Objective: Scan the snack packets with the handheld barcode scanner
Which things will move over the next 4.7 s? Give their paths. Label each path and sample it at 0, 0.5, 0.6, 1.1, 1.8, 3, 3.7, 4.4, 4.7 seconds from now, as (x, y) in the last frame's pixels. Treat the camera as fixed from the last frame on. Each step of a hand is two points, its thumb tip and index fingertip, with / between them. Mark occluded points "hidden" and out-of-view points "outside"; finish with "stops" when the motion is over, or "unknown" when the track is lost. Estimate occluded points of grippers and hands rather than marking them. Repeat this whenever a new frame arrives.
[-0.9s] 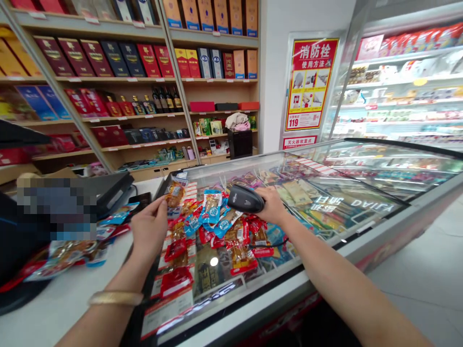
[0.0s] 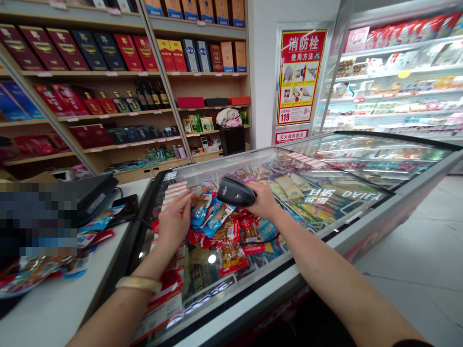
black handheld barcode scanner: (236, 192) (241, 191) (241, 193) (240, 194) (238, 194) (232, 202) (230, 208) (225, 213) (225, 212)
clear snack packet with brown meat: (40, 270) (40, 270) (44, 268) (61, 259) (133, 207) (155, 209) (151, 213) (158, 217) (164, 215)
clear snack packet with brown meat: hidden hidden hidden hidden (133, 213) (202, 274) stops
left hand: (190, 202)/(196, 194) (145, 212)/(140, 198) (112, 225)/(97, 217) (83, 260)/(66, 255) (127, 201)/(144, 196) (168, 216)/(158, 215) (167, 212)/(159, 214) (178, 214)/(169, 211) (168, 214)/(159, 210)
right hand: (237, 205)/(239, 195) (242, 202)/(242, 194) (242, 202)/(242, 195) (241, 205)/(244, 199) (236, 207)/(241, 198) (236, 212)/(233, 202) (231, 217)/(231, 206) (231, 221)/(226, 210) (231, 219)/(227, 210)

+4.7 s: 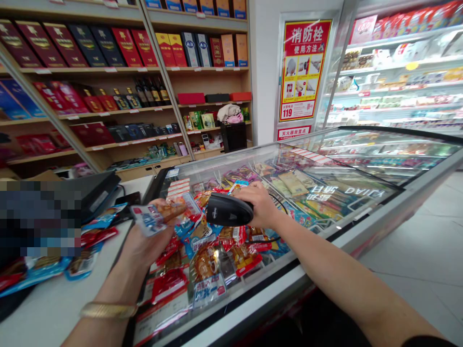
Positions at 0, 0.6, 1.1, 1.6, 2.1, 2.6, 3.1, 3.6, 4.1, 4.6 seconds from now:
black handheld barcode scanner: (229, 209) (229, 205) (238, 189) (245, 181) (246, 182) (245, 185) (245, 185) (239, 192) (235, 198) (240, 193)
clear snack packet with brown meat: (166, 212) (186, 210) (190, 205) (196, 203) (193, 209) stops
blue snack packet: (106, 216) (106, 216) (106, 216) (106, 216) (106, 216) (118, 210) (157, 190) (182, 196) (196, 198) (205, 203)
left hand: (171, 212)/(161, 207) (175, 220)/(176, 211) (181, 217)/(188, 206) (221, 209)/(208, 194) (176, 192)/(167, 181) (130, 209)/(114, 219) (145, 196)/(146, 195) (187, 202)/(174, 198) (197, 205)/(189, 200) (209, 212)/(209, 189)
right hand: (236, 216)/(231, 207) (231, 217)/(231, 204) (239, 202)/(240, 190) (247, 193)/(248, 186) (245, 193)/(248, 187) (248, 196)/(248, 190) (246, 196)/(250, 191) (242, 203)/(242, 195) (240, 208)/(239, 200) (243, 203)/(241, 193)

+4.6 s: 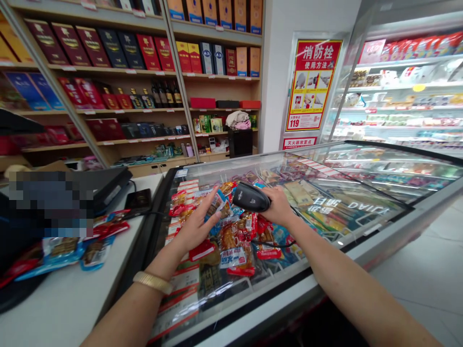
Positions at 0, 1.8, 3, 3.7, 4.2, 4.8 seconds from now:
black handheld barcode scanner: (250, 198) (253, 195) (254, 193) (253, 197) (253, 198) (238, 213)
blue snack packet: (218, 204) (220, 220) (220, 220) (220, 220) (220, 220) hidden
blue snack packet: (60, 253) (178, 184) (216, 201) (223, 201) (223, 201) hidden
blue snack packet: hidden (54, 256) (54, 256) (90, 216) (107, 196) (182, 209)
left hand: (222, 214)/(221, 191) (179, 193)/(170, 190) (213, 206)/(213, 196) (113, 220)/(104, 215) (111, 194)/(120, 188) (185, 213)/(184, 203)
right hand: (253, 207)/(251, 198) (251, 205)/(255, 200) (251, 204)/(255, 198) (252, 207)/(253, 200) (253, 208)/(254, 200) (244, 219)/(240, 210)

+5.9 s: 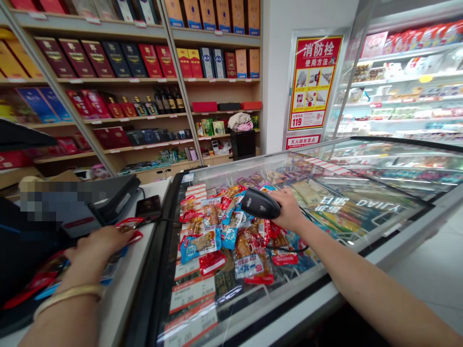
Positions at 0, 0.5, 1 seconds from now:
black handheld barcode scanner: (260, 203) (258, 206) (249, 218)
red snack packet: (133, 223) (142, 209) (188, 205)
right hand: (263, 211)/(260, 203) (261, 213)/(260, 206) (258, 222)/(252, 214)

